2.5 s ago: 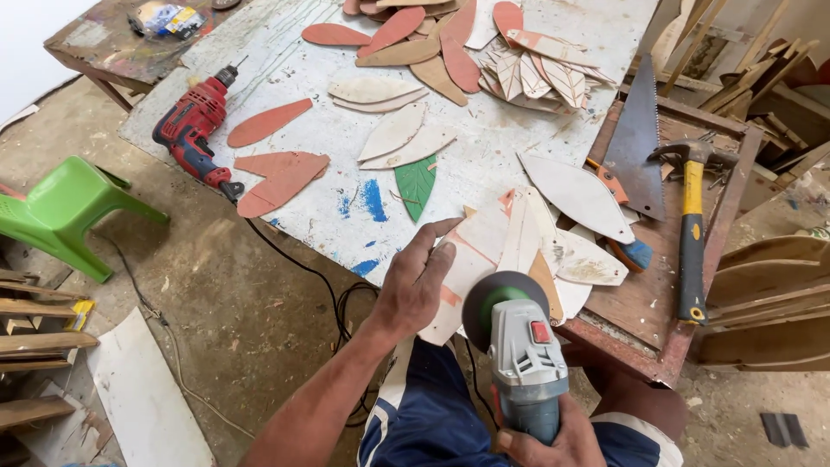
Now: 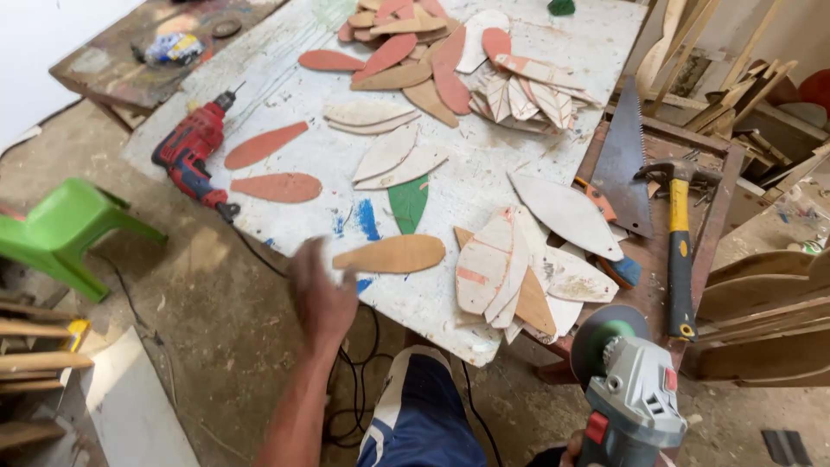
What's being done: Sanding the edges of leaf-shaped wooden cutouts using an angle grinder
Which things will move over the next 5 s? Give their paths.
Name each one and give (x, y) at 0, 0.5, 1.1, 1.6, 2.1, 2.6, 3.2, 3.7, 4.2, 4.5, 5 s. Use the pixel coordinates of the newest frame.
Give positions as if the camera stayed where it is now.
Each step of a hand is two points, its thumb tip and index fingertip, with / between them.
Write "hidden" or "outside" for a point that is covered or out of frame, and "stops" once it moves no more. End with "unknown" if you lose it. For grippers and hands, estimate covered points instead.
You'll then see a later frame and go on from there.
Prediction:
grey angle grinder: (632, 396) (588, 394) (528, 391) (563, 379) (580, 380) (544, 391) (544, 380) (583, 371) (572, 386) (534, 405) (580, 388)
red and tan leaf cutout: (389, 254) (391, 253) (449, 301) (453, 335) (427, 376) (420, 297) (457, 341) (461, 366) (434, 326) (461, 326) (467, 384)
left hand: (356, 268)/(325, 240) (400, 233)/(389, 215) (455, 281)/(456, 248) (464, 315)/(477, 284) (439, 372)/(469, 336) (425, 273)/(435, 264) (469, 311)/(482, 298) (468, 360)/(489, 338) (431, 301)/(428, 284) (455, 300)/(458, 285) (468, 361)/(489, 340)

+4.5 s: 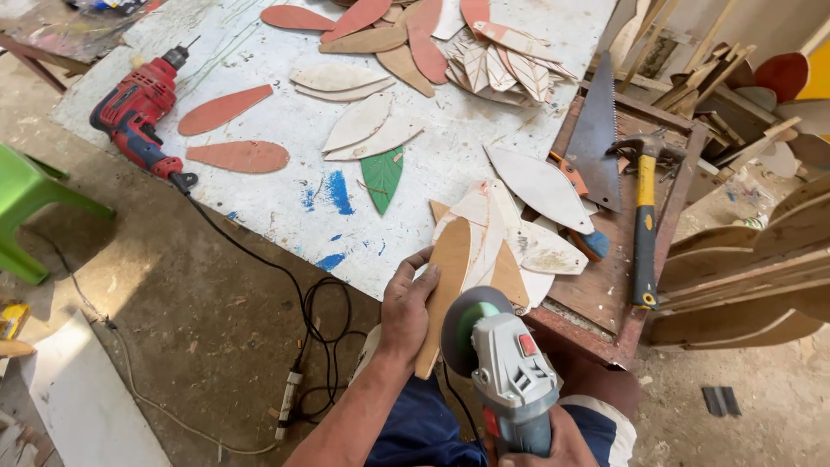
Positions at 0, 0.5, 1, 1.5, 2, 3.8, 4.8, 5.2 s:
grey angle grinder: (511, 370) (558, 351) (555, 367) (560, 374) (576, 348) (528, 371) (544, 341) (518, 344)
red and tan leaf cutout: (445, 292) (445, 353) (444, 335) (429, 342) (411, 312) (448, 305) (420, 304) (440, 288)
left hand: (434, 268)/(437, 254) (448, 329)/(468, 308) (442, 321)/(458, 300) (431, 326)/(453, 308) (409, 304)/(416, 286) (452, 250)/(459, 244) (415, 264)/(408, 266) (417, 256)/(416, 255)
right hand: (494, 453)/(490, 416) (550, 443)/(529, 412) (557, 451)/(526, 407) (573, 458)/(524, 411) (578, 433)/(547, 388) (517, 458)/(499, 414) (524, 420)/(514, 407) (503, 420)/(494, 392)

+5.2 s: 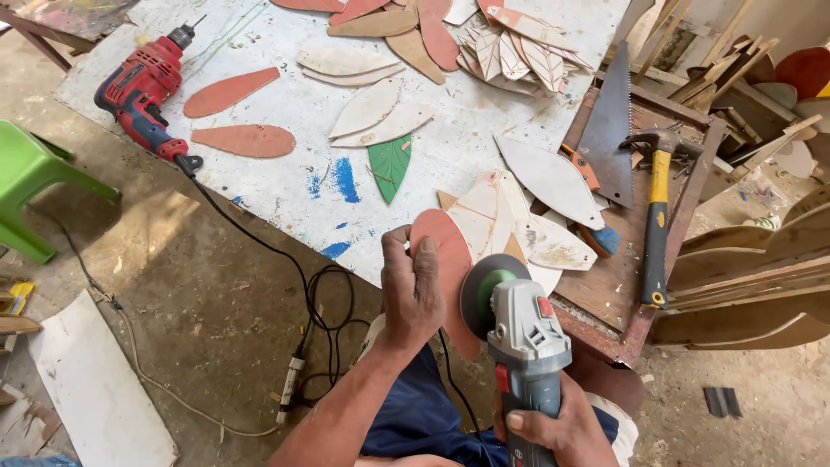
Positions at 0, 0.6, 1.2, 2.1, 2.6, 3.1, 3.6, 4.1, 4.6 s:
grey angle grinder: (525, 337) (540, 360) (517, 365) (568, 356) (549, 371) (578, 352) (571, 358) (542, 327) (542, 364)
red and tan leaf cutout: (447, 279) (392, 228) (461, 282) (429, 342) (434, 361) (393, 315) (433, 256) (469, 281) (419, 232)
left hand: (425, 246)/(424, 244) (359, 183)/(380, 182) (457, 237)/(464, 241) (453, 326)/(441, 311) (460, 349)/(441, 334) (405, 305)/(432, 266) (422, 235)/(427, 236) (460, 263)/(448, 260) (395, 215)/(392, 211)
right hand: (508, 412)/(499, 384) (510, 434)/(506, 408) (495, 445)/(502, 386) (580, 440)/(536, 397) (574, 456)/(526, 418) (580, 430)/(551, 393) (569, 434)/(540, 432) (537, 410)/(515, 385) (536, 444)/(518, 432)

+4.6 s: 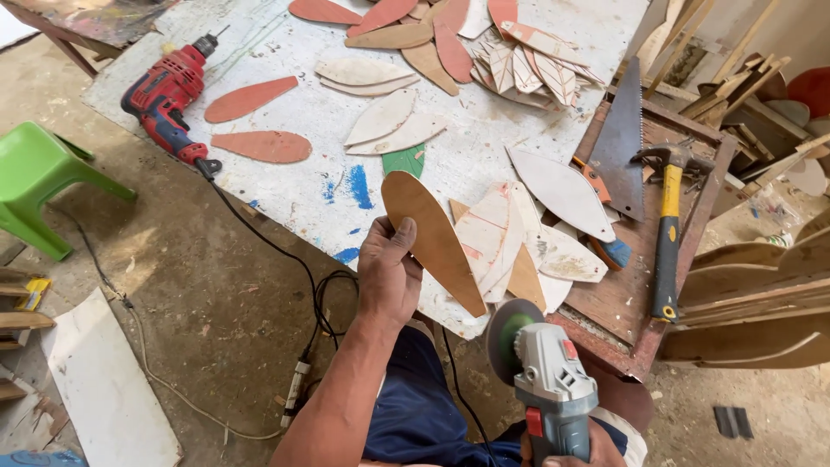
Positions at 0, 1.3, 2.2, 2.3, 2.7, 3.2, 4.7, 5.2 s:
grey angle grinder: (551, 376) (576, 344) (533, 372) (519, 375) (561, 345) (580, 347) (572, 341) (537, 347)
red and tan leaf cutout: (433, 240) (461, 309) (448, 321) (453, 328) (451, 364) (446, 356) (461, 352) (465, 350)
left hand: (410, 222)/(407, 219) (453, 311)/(450, 295) (459, 284)/(463, 276) (473, 288)/(474, 284) (472, 334)/(489, 338) (450, 354)/(469, 346) (454, 362)/(481, 353) (463, 360)/(454, 379)
right hand: (543, 457)/(525, 444) (565, 424)/(540, 402) (515, 460)/(508, 404) (502, 460)/(504, 400) (539, 422)/(534, 379) (549, 414)/(549, 381) (541, 406)/(545, 376) (515, 422)/(523, 388)

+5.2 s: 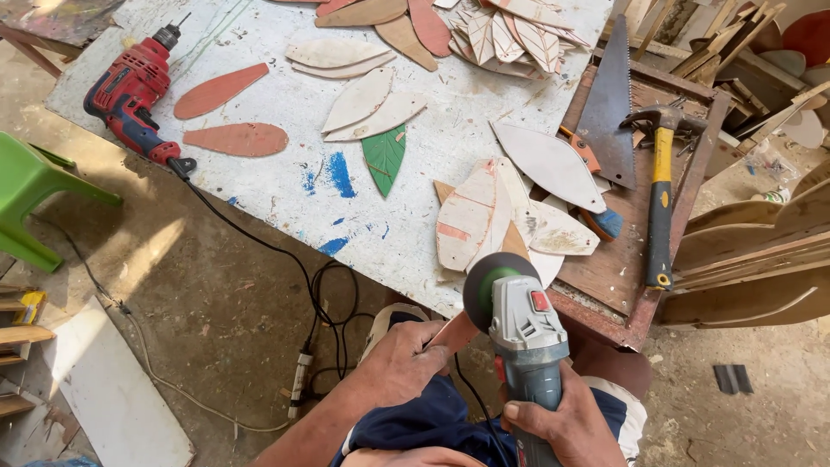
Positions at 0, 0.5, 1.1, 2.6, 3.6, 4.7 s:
grey angle grinder: (525, 327) (575, 314) (577, 328) (534, 318) (564, 336) (561, 314)
red and tan leaf cutout: (451, 336) (445, 326) (434, 250) (423, 234) (419, 251) (440, 249)
left hand: (450, 346)/(442, 366) (428, 311)/(462, 321) (420, 220)/(418, 222) (409, 229)/(399, 231) (391, 235)/(392, 219) (420, 243)/(419, 246)
right hand: (506, 404)/(514, 369) (541, 376)/(542, 345) (542, 384)/(547, 357) (513, 395)/(510, 364) (544, 418)/(520, 395) (533, 388)/(523, 354)

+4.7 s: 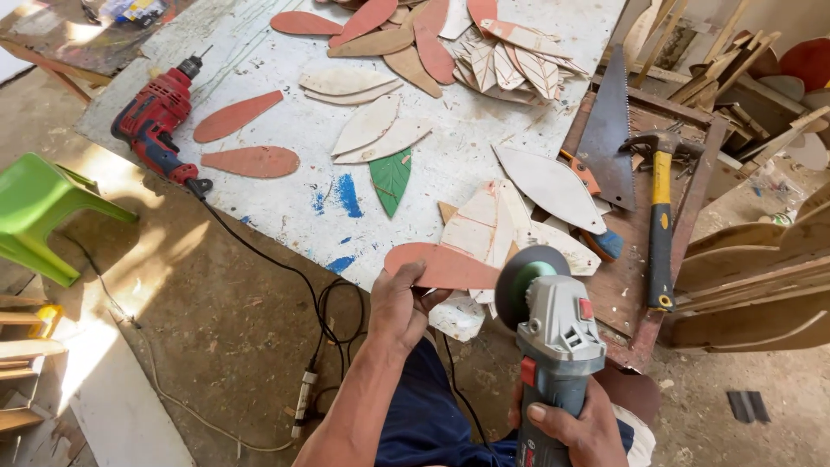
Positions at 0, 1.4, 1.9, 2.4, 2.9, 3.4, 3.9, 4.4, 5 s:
grey angle grinder: (560, 332) hidden hidden (569, 351) (527, 368) (542, 357) (564, 341) (541, 325) (528, 357)
red and tan leaf cutout: (444, 267) (446, 221) stops
red leaf cutout: (250, 161) (250, 161) (262, 161) (410, 211) (451, 250) (447, 297) (420, 350) (451, 302) (405, 247)
left hand: (423, 261)/(423, 264) (413, 175)/(400, 163) (274, 169)/(266, 135) (407, 179)/(406, 179) (438, 219)/(445, 192) (447, 266)/(458, 235) (432, 331)/(457, 311) (448, 286)/(442, 280) (389, 238)/(389, 231)

